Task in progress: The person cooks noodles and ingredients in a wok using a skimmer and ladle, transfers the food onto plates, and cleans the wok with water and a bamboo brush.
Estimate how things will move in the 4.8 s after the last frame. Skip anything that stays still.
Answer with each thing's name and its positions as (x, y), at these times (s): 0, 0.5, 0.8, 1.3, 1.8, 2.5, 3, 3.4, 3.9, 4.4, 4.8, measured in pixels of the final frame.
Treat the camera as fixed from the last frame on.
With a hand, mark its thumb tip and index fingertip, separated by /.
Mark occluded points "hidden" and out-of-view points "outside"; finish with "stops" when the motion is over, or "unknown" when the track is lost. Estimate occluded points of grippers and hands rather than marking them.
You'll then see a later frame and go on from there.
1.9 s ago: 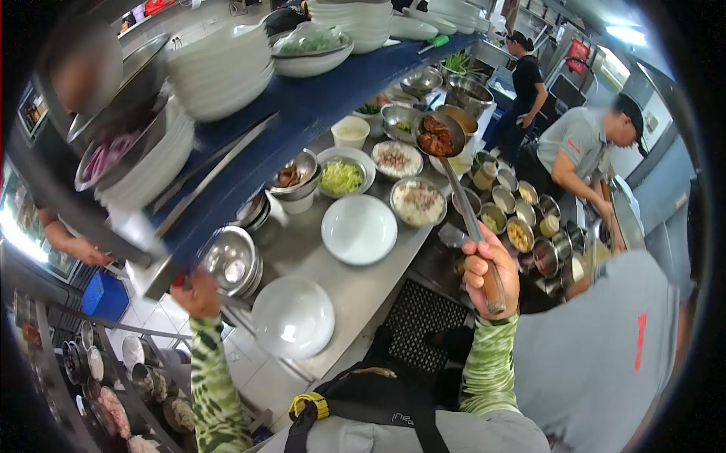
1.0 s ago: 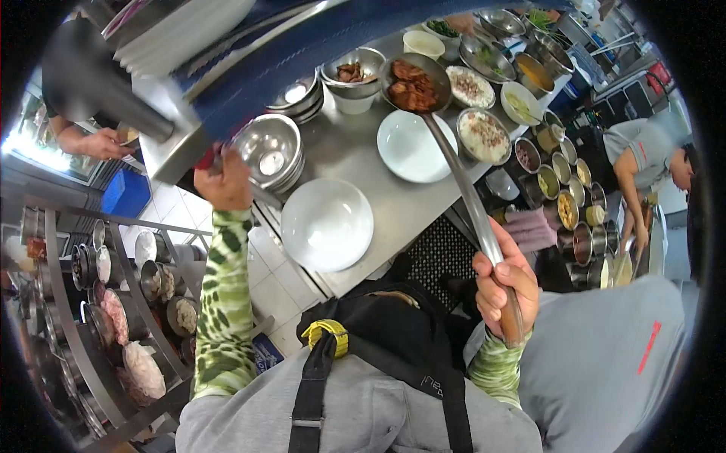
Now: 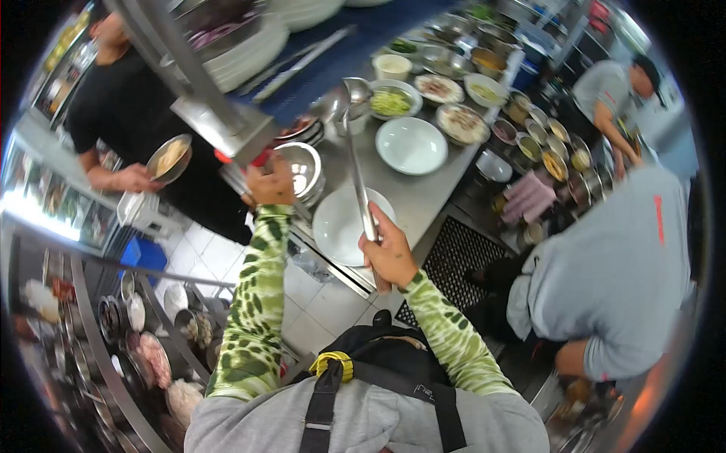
long metal ladle with wooden grip: (355, 172) outside outside hidden hidden outside hidden hidden hidden hidden hidden
left hand: (277, 154)/(268, 153) (325, 171)/(311, 168) (475, 405)/(484, 391) outside outside outside outside outside outside outside outside
right hand: (365, 244)/(371, 206) outside outside outside outside outside unknown

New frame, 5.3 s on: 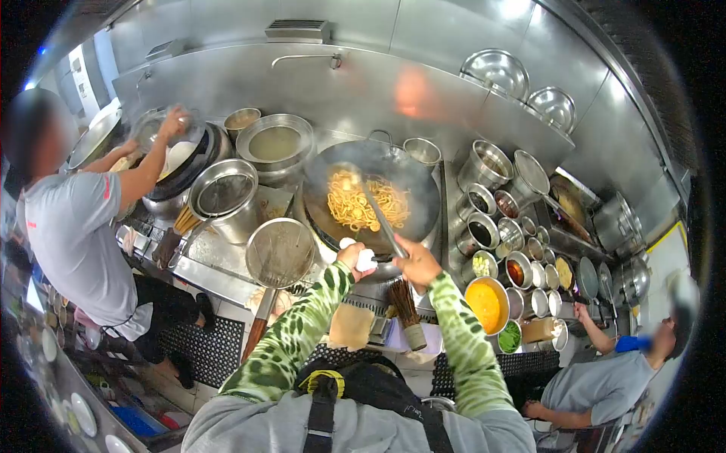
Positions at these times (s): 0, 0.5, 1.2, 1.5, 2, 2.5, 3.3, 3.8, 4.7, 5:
long metal ladle with wooden grip: (378, 211) (428, 291) (428, 280) (406, 229) (413, 255) (432, 284) (452, 256) (390, 304) (402, 281) (407, 291)
black wok with loop handles: (372, 195) (364, 220) (360, 224) (366, 220) (365, 211) (362, 220) (373, 223) (359, 225) (357, 223) (332, 260)
small white cloth: (361, 256) (364, 279) (362, 281) (357, 305) (367, 270) (362, 278) (345, 309) (331, 302) (343, 302) (333, 349)
left hand: (363, 244)/(365, 246) (365, 260)/(372, 264) (364, 260)/(371, 264) (360, 295)/(365, 295) (367, 255)/(374, 258) (367, 261)/(375, 264) (353, 309)/(349, 302) (337, 291)/(340, 296) (349, 294)/(351, 296) (339, 340)/(347, 348)
right hand: (396, 261)/(397, 237) (498, 364)/(487, 334) (497, 346)/(487, 317) (440, 292)/(438, 264) (455, 311)/(448, 283) (495, 347)/(486, 321) (456, 284)/(458, 286) (396, 354)/(383, 354) (432, 293)/(416, 288) (447, 306)/(427, 291)

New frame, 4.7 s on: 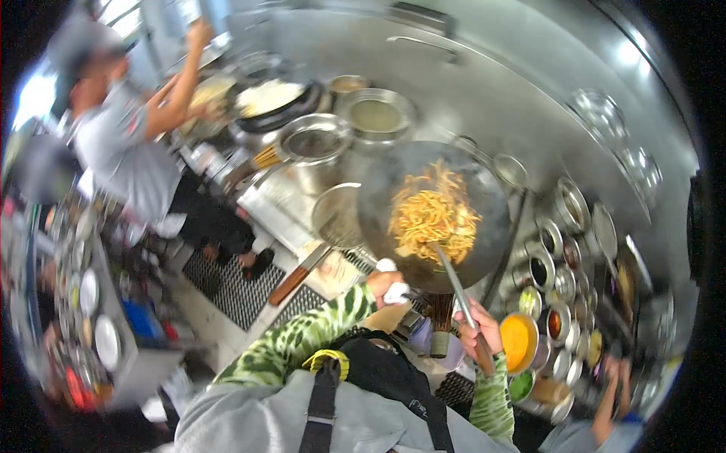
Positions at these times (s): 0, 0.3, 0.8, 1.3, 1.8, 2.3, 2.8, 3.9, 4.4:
long metal ladle with wooden grip: (455, 285) (458, 296) (395, 311) (327, 270) (285, 291) (184, 231) (143, 194) (167, 246) (170, 214)
black wok with loop handles: (432, 215) (398, 249) (301, 325) (269, 315) (240, 347) (192, 333) (190, 328) (192, 310) (193, 315)
small white cloth: (392, 284) (367, 324) (356, 427) (346, 350) (316, 359) (270, 333) (263, 322) (273, 327) (269, 331)
left hand: (401, 279)/(402, 282) (377, 318)/(380, 328) (358, 420)/(361, 413) (340, 345)/(340, 342) (305, 356)/(306, 351) (260, 331)/(260, 330) (251, 322)/(253, 321) (257, 329)/(259, 325) (253, 333)/(256, 330)
right hand: (478, 307)/(465, 297) (488, 326)/(476, 304) (464, 322)/(426, 307) (362, 243)/(338, 258) (297, 262)/(290, 278) (200, 180)/(193, 203) (158, 159)/(155, 175) (218, 209)/(196, 214) (218, 172)/(201, 181)

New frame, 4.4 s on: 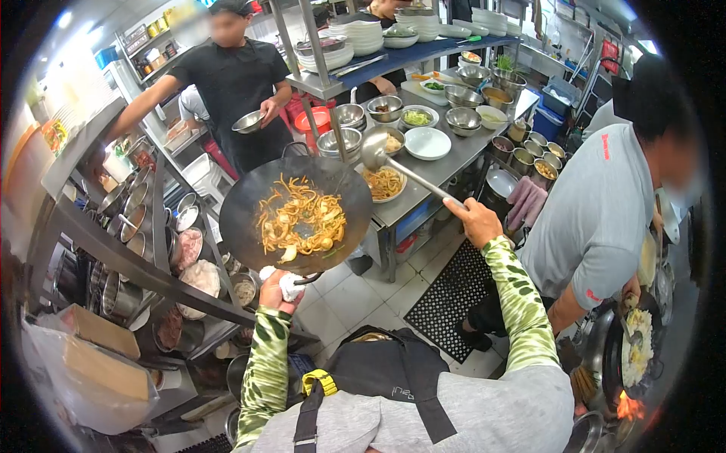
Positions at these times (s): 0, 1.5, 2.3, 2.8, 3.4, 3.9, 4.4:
long metal ladle with wooden grip: (415, 179) (335, 201) (322, 231) (324, 223) (357, 207) (319, 259) (349, 224)
black wok with loop handles: (296, 215) (293, 218) (293, 221) (290, 221) (287, 221) (297, 234) (315, 226)
small white cloth: (285, 283) (294, 285) (295, 287) (294, 288) (294, 286) (298, 292) (303, 290)
left hand: (284, 268)/(286, 271) (295, 275)/(300, 277) (295, 277)/(300, 278) (295, 280)/(299, 281) (299, 280)/(300, 282) (302, 285)/(304, 290) (304, 280)/(308, 282)
right hand: (468, 218)/(447, 200) (357, 228)/(352, 208) (360, 255)/(351, 238) (355, 252)/(347, 232) (373, 222)/(372, 213) (363, 264)/(346, 267) (380, 223)/(368, 229)

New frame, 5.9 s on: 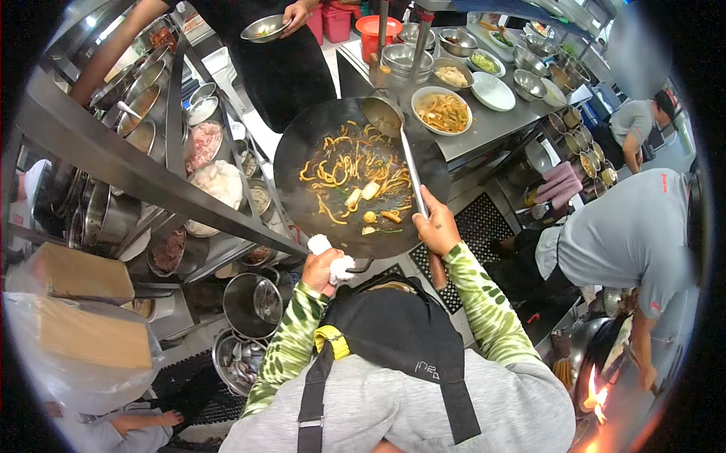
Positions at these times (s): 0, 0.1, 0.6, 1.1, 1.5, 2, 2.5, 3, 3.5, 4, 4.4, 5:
long metal ladle with wooden grip: (411, 168) (394, 173) (389, 176) (417, 202) (404, 220) (397, 240) (375, 244) (385, 229) (396, 233) (375, 235) (475, 145) (471, 126)
black wok with loop handles: (361, 178) (363, 175) (356, 168) (348, 164) (348, 169) (341, 173) (353, 203) (339, 179) (352, 194) (349, 193) (358, 205) (377, 187)
small white cloth: (335, 260) (336, 259) (330, 252) (327, 248) (327, 249) (327, 241) (332, 264) (324, 250) (326, 262) (324, 249) (330, 269) (336, 269)
left hand: (338, 250)/(342, 253) (338, 250)/(342, 252) (332, 242)/(336, 245) (331, 240)/(333, 242) (330, 241)/(333, 244) (334, 238)/(335, 241) (335, 255)/(336, 256) (329, 246)/(327, 246) (328, 252)/(330, 254) (331, 246)/(330, 250) (334, 259)/(339, 261) (342, 262)/(343, 263)
right hand: (419, 217)/(423, 189) (414, 225)/(413, 193) (424, 231)/(420, 205) (438, 260)/(441, 233) (429, 273)/(429, 243) (409, 270)/(410, 249) (413, 263)/(396, 258) (400, 252)/(391, 241) (432, 256)/(418, 248) (423, 259)/(401, 251) (488, 195)/(486, 166) (479, 167)/(483, 143)

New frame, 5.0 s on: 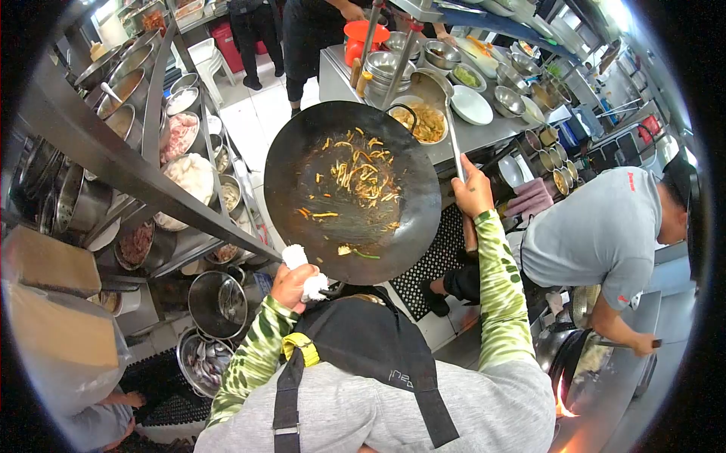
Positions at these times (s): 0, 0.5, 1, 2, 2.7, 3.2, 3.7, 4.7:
long metal ladle with wooden grip: (454, 138) (462, 151) (416, 256) (84, 145) hidden hidden (627, 140) outside
black wok with loop handles: (352, 193) (361, 199) (381, 219) (377, 200) (503, 321) stops
small white cloth: (307, 275) (300, 275) (252, 253) (275, 46) (342, 84) (379, 113) (385, 127) (374, 75)
left hand: (314, 268)/(315, 269) (306, 271)/(310, 272) (259, 255)/(267, 256) (280, 51)/(277, 57) (362, 88)/(352, 110) (360, 123)/(402, 115) (377, 132)/(401, 135) (268, 79)/(277, 92)
right hand: (459, 180)/(464, 156) (449, 218)/(464, 193) (364, 348)/(370, 356) (135, 140)/(134, 147) (316, 448)/outside outside (596, 154)/(602, 157) outside

